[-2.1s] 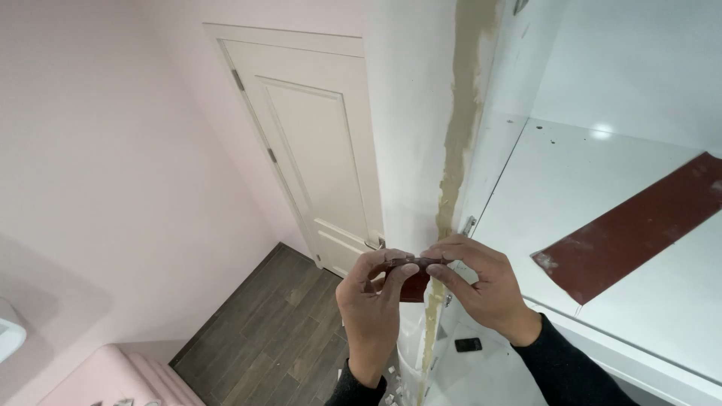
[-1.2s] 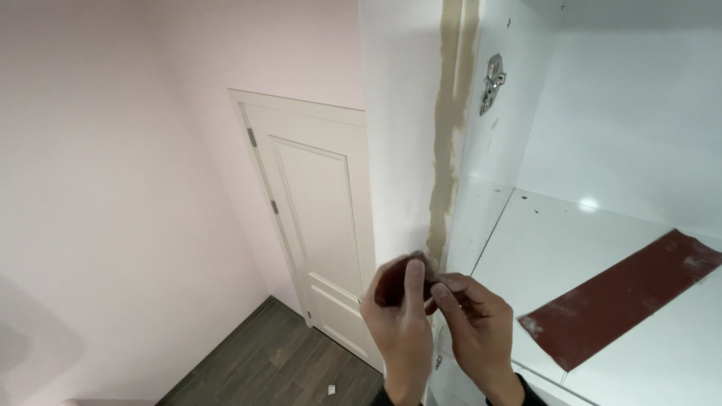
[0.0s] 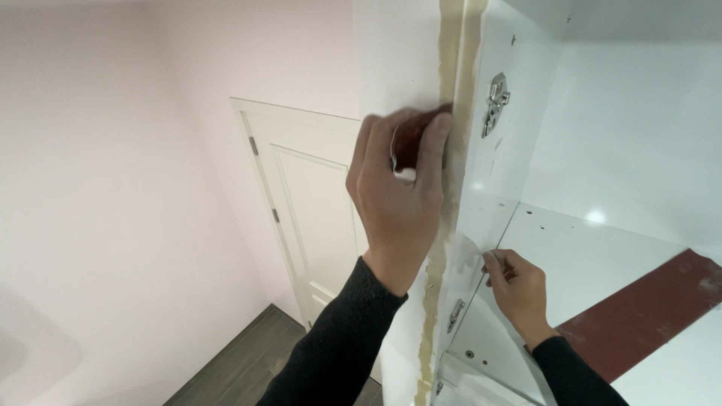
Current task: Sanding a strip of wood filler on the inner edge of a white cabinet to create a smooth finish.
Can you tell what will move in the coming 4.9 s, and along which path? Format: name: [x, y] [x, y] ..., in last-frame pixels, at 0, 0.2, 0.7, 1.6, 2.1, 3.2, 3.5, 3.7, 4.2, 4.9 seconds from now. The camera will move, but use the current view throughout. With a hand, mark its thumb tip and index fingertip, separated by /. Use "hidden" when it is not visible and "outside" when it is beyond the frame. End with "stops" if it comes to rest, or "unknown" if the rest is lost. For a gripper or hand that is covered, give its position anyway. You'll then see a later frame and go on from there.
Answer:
small folded piece of red-brown sandpaper: [417, 136] [412, 154] [419, 145] [424, 180] [430, 101] [424, 158] [425, 129] [418, 114] [429, 94] [431, 85]
left hand: [440, 133]/[430, 130] [438, 137]/[428, 141] [442, 130]/[434, 130] [443, 159]/[442, 153] [453, 88]/[445, 80] [449, 145]/[442, 147] [451, 110]/[447, 119] [445, 95]/[435, 117] [451, 78]/[447, 81] [445, 71]/[442, 74]
right hand: [488, 257]/[483, 261] [484, 257]/[480, 259] [481, 263]/[478, 263] [479, 264]/[476, 264] stops

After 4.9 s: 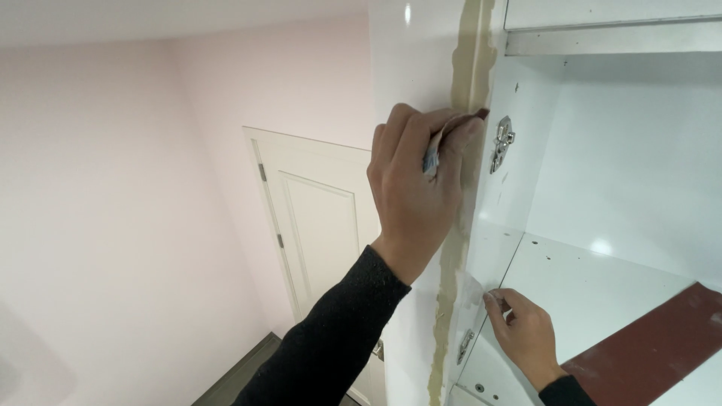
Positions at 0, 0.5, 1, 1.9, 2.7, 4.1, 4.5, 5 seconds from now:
small folded piece of red-brown sandpaper: [453, 131] [447, 192] [444, 243] [446, 243] [436, 251] [431, 192] [417, 178] [421, 185]
left hand: [467, 120]/[464, 122] [464, 182]/[462, 175] [457, 232]/[449, 236] [464, 231]/[453, 235] [455, 234]/[447, 240] [447, 178]/[442, 189] [436, 163]/[432, 163] [440, 169]/[432, 174]

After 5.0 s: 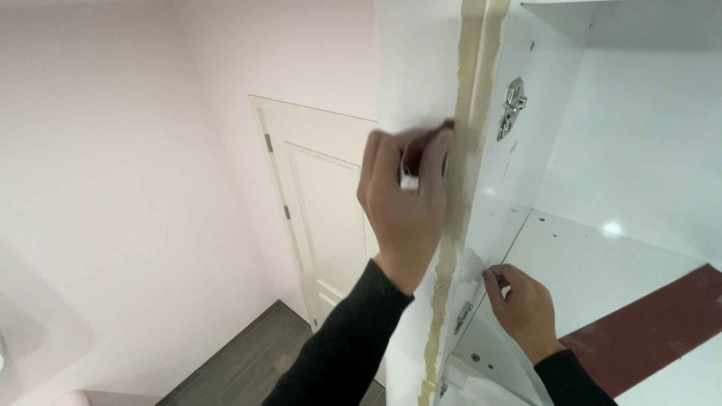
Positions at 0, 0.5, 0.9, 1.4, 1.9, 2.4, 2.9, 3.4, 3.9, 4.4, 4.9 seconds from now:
small folded piece of red-brown sandpaper: [422, 150] [421, 203] [425, 175] [428, 212] [432, 242] [438, 216] [443, 173] [435, 210] [430, 245] [441, 212] [447, 181]
left hand: [443, 132]/[434, 138] [441, 187]/[436, 194] [446, 157]/[441, 166] [448, 199]/[443, 214] [450, 229]/[442, 234] [455, 201]/[447, 209] [461, 157]/[454, 164] [456, 191]/[448, 202] [446, 232]/[440, 238] [459, 191]/[449, 204] [467, 164]/[456, 176]

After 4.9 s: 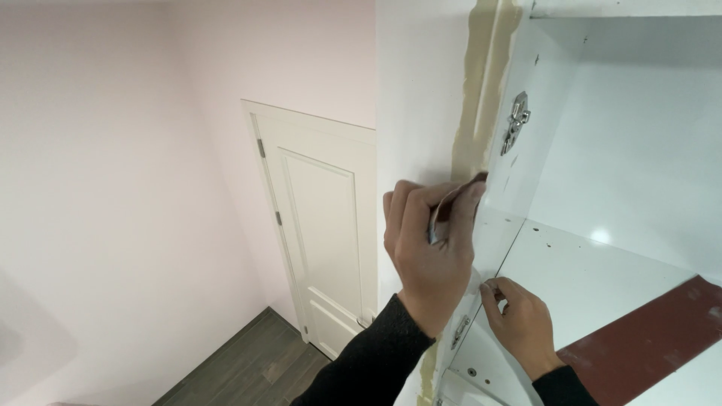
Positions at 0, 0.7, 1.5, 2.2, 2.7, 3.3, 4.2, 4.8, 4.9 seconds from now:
small folded piece of red-brown sandpaper: [453, 200] [427, 230] [428, 209] [422, 254] [422, 227] [426, 258] [425, 267] [425, 228] [420, 269]
left hand: [475, 183]/[463, 195] [447, 213]/[441, 223] [445, 193]/[439, 197] [445, 241]/[438, 243] [439, 211]/[436, 217] [447, 246]/[442, 242] [444, 254]/[439, 257] [445, 214]/[440, 215] [437, 262]/[435, 258]

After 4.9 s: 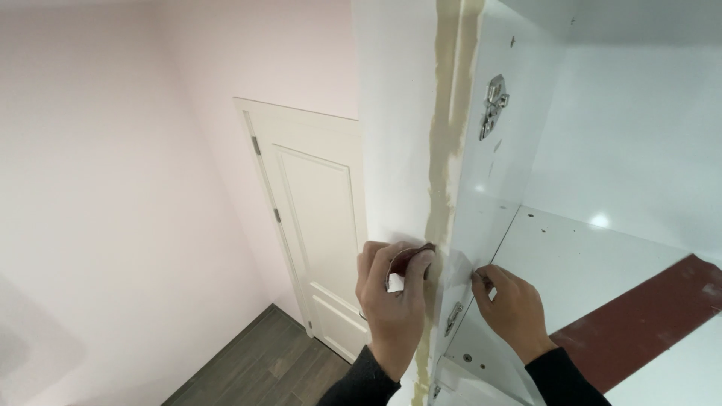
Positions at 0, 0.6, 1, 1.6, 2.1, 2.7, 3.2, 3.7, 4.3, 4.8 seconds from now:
small folded piece of red-brown sandpaper: [406, 261] [403, 221] [401, 215] [405, 261] [419, 276] [417, 192] [415, 232] [413, 261] [406, 203] [401, 260]
left hand: [423, 253]/[420, 249] [424, 209]/[416, 212] [423, 200]/[418, 205] [424, 251]/[422, 254] [437, 259]/[429, 271] [439, 177]/[431, 187] [440, 217]/[431, 231] [434, 246]/[427, 256] [425, 186]/[419, 198] [420, 249]/[416, 254]

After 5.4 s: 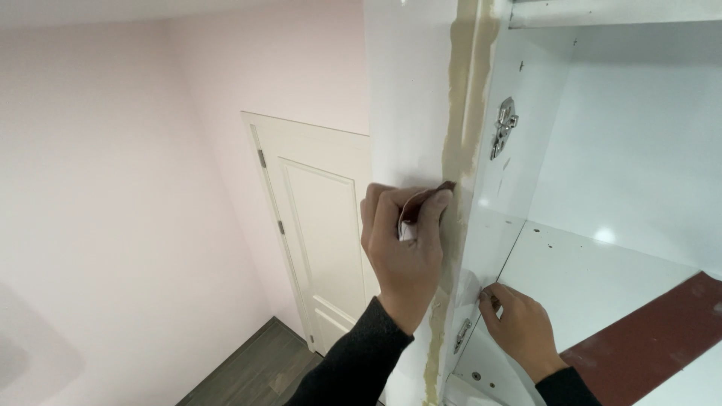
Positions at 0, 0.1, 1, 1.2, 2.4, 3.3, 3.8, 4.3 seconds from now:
small folded piece of red-brown sandpaper: [420, 204] [421, 260] [424, 229] [426, 232] [427, 217] [437, 250] [450, 215] [426, 147]
left hand: [438, 191]/[433, 201] [446, 246]/[438, 254] [448, 211]/[442, 228] [452, 208]/[445, 220] [451, 195]/[440, 225] [462, 236]/[454, 251] [477, 193]/[466, 206] [444, 130]/[441, 150]

